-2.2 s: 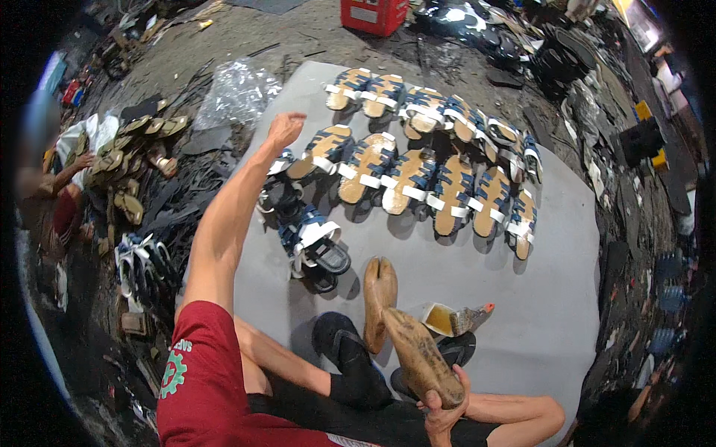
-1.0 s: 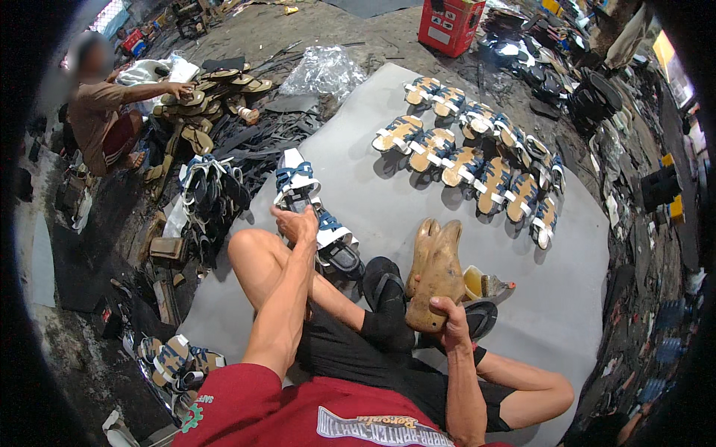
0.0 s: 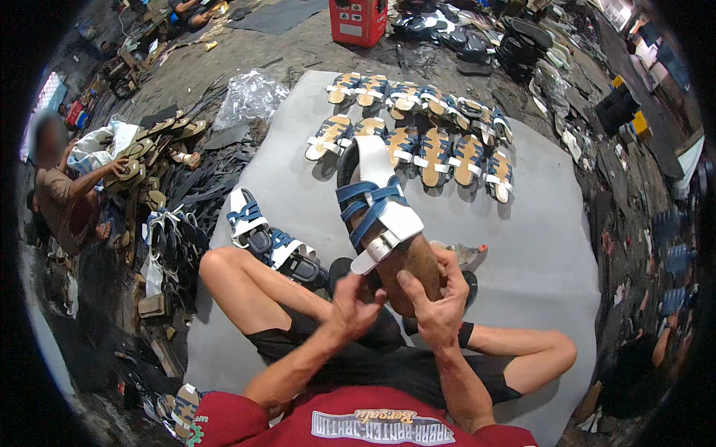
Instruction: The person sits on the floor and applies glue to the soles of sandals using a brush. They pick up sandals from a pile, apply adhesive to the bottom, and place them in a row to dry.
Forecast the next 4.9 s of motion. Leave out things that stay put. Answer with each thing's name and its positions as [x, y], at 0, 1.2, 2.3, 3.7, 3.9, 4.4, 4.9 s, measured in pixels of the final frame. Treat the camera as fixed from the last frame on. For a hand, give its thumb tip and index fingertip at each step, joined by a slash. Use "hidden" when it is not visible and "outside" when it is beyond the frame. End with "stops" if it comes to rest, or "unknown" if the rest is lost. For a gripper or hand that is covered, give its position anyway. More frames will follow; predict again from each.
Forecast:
wooden shoe last: [408, 263] hidden [354, 348] hidden hidden hidden hidden
blue and white sandal: [374, 203] [342, 274] [348, 286] [399, 298] [387, 289] [383, 295] hidden
orange-handled glue brush: [471, 255] [471, 255] [460, 251] [474, 254] [467, 263] [473, 253] [462, 218]
left hand: [375, 288]/[365, 255] [290, 282]/[309, 243] [321, 256]/[359, 256] [373, 276]/[399, 274] [359, 276]/[389, 268] [348, 286]/[379, 275] unknown
right hand: [401, 282]/[419, 251] [386, 273]/[387, 262] [453, 251]/[457, 247] [441, 255]/[444, 245] [441, 263]/[445, 253] [436, 248]/[440, 237] [436, 222]/[438, 216]

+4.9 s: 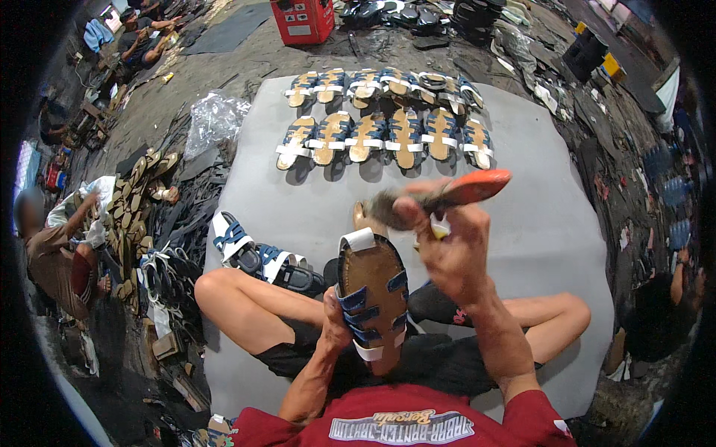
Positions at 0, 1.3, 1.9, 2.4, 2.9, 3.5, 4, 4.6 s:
blue and white sandal: hidden [334, 287] [337, 288] [376, 295] [368, 291] [368, 312] [338, 300] [339, 291]
orange-handled glue brush: [434, 198] [445, 225] [470, 225] [447, 224] [444, 244] [401, 224] [419, 247] [410, 260]
right hand: [407, 207]/[410, 200] [439, 230]/[441, 228] [458, 227]/[463, 243] [445, 220]/[432, 220] [409, 267]/[406, 250] [389, 247]/[383, 230] [407, 269]/[411, 257] [395, 274]/[390, 261]

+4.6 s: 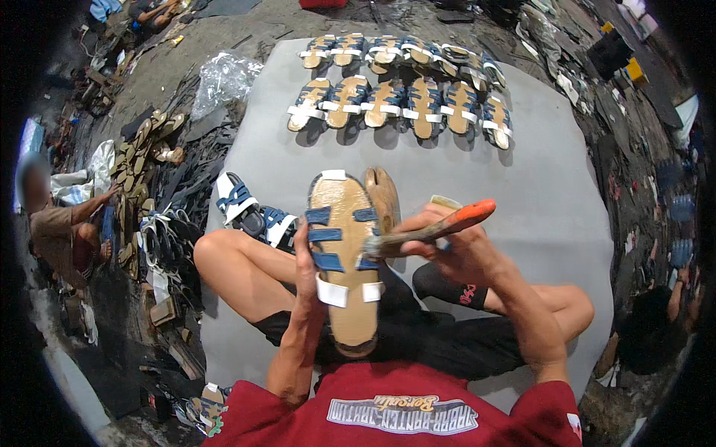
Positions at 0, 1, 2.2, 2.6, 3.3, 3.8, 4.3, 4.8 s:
wooden shoe last: hidden hidden hidden hidden hidden [362, 321] [332, 291] [360, 304]
blue and white sandal: [343, 260] [351, 260] [362, 269] [358, 272] [371, 274] [351, 245] [318, 229] [344, 228]
orange-handled glue brush: [428, 230] [406, 267] [398, 233] [411, 220] [425, 195] [452, 213] [452, 204] [465, 217]
left hand: [299, 221]/[344, 211] [308, 222]/[351, 215] [323, 229]/[358, 228] [319, 230]/[361, 224] [334, 236]/[369, 238] [301, 224]/[353, 220] [286, 238]/[320, 219] [306, 233]/[340, 221]
right hand: [406, 246]/[401, 231] [379, 285]/[373, 260] [372, 242]/[369, 226] [391, 235]/[386, 220] [404, 204]/[393, 197] [446, 209]/[432, 207] [445, 208]/[447, 203] [464, 209]/[456, 222]

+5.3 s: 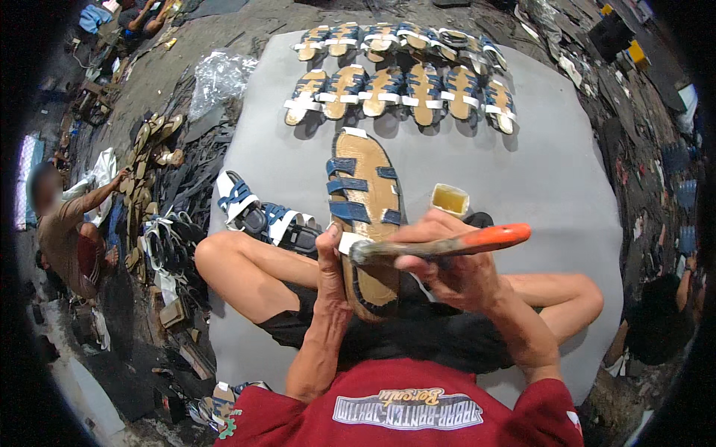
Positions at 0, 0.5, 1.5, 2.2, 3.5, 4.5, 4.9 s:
wooden shoe last: hidden hidden [362, 325] [374, 277] [332, 289] [351, 313] [340, 319]
blue and white sandal: [365, 221] [347, 222] [354, 230] [357, 218] [305, 213] [346, 224] [331, 224]
orange-handled glue brush: [439, 245] [437, 238] [412, 228] [495, 183] [464, 239] [430, 211] [507, 161]
left hand: [329, 226]/[370, 211] [313, 229]/[351, 209] [301, 237]/[351, 222] [350, 233]/[355, 225] [272, 225]/[311, 199] [295, 233]/[337, 214] [286, 238]/[336, 218]
right hand: [397, 266]/[395, 244] [406, 248]/[404, 231] [380, 247]/[373, 222] [497, 183]/[472, 157] [447, 246]/[439, 241] [387, 237]/[377, 221] [508, 156]/[491, 153]

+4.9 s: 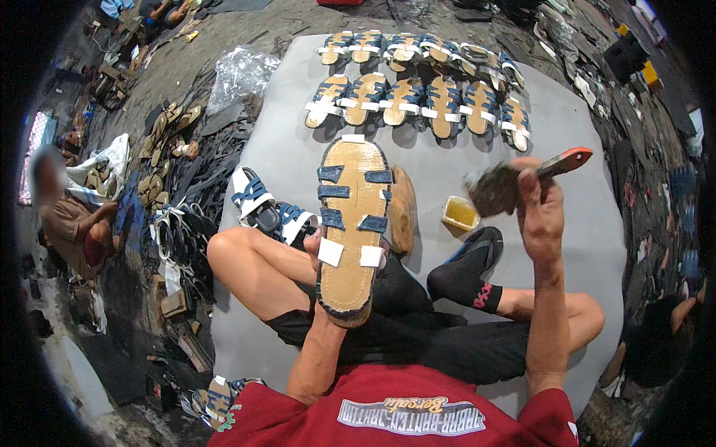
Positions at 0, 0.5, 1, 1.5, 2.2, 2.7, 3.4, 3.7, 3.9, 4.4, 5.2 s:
wooden shoe last: [350, 322] [351, 318] [379, 257] [393, 262] [412, 270] [436, 210] [374, 250] [363, 243] [373, 217] [389, 237] [333, 256]
blue and white sandal: [351, 227] [345, 226] [332, 207] [337, 213] [285, 110] [296, 97] stops
blue and white sandal: [254, 198] [254, 198] [254, 198] [254, 198] [254, 198] [254, 198] [242, 184] [266, 153] [317, 138] [328, 172] [280, 229]
orange-handled glue brush: [524, 179] [495, 201] [484, 202] stops
left hand: [303, 238]/[354, 222] [329, 234]/[359, 219] [307, 220]/[332, 200] [304, 223]/[320, 213] [272, 101]/[276, 100] [248, 107]/[247, 104] [256, 203]/[257, 204] [284, 190]/[283, 185] [341, 224]/[324, 203] [285, 213]/[326, 173] [303, 248]/[314, 224]
right hand: [525, 174]/[509, 170] [499, 193]/[498, 206] [426, 248]/[435, 221] [403, 290]/[417, 253] [440, 299]/[446, 279] [471, 236]/[455, 223] [394, 285]/[397, 244] [387, 264]/[388, 228] [391, 227]/[391, 196] [393, 255]/[404, 213] [315, 265]/[310, 221]

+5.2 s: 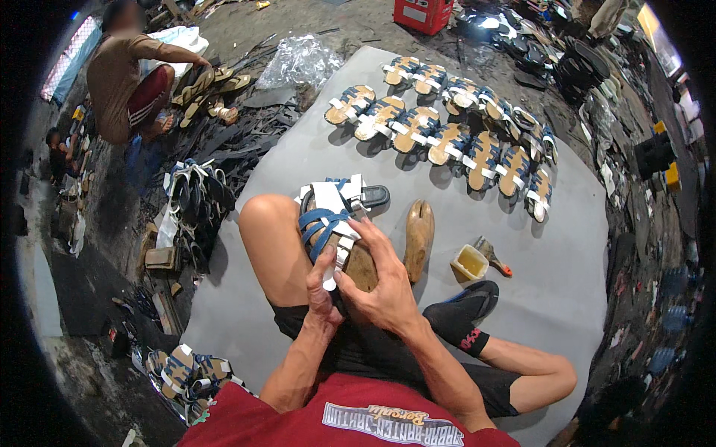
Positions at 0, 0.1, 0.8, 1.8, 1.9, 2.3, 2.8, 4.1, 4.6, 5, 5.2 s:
wooden shoe last: [359, 268] [359, 269] [361, 284] [374, 320] [374, 323] [377, 317] [377, 309] hidden hidden hidden hidden
blue and white sandal: [329, 229] [329, 229] [328, 232] [374, 277] [374, 278] [385, 269] [382, 263] [386, 260] [395, 266] [427, 294] [438, 307]
orange-handled glue brush: [492, 256] [492, 256] [492, 256] [488, 251] [496, 252] [575, 255] [547, 267] [493, 260] [490, 278] [522, 263] [520, 270]
left hand: [331, 251]/[346, 231] [331, 252]/[346, 232] [324, 251]/[346, 239] [339, 241]/[384, 253] [340, 240]/[385, 252] [345, 242]/[386, 249] [342, 239]/[375, 240] [346, 239]/[378, 236] [355, 247]/[383, 240] [383, 266]/[412, 265] [412, 305]/[418, 261]
right hand: [343, 272]/[351, 230] [342, 269]/[348, 229] [349, 278]/[355, 250] [491, 261]/[497, 252] [501, 260]/[508, 252] [582, 264]/[585, 247] [537, 262]/[543, 256] [485, 260]/[486, 259] [488, 272]/[482, 284] [521, 259]/[501, 256] [485, 262]/[493, 252]

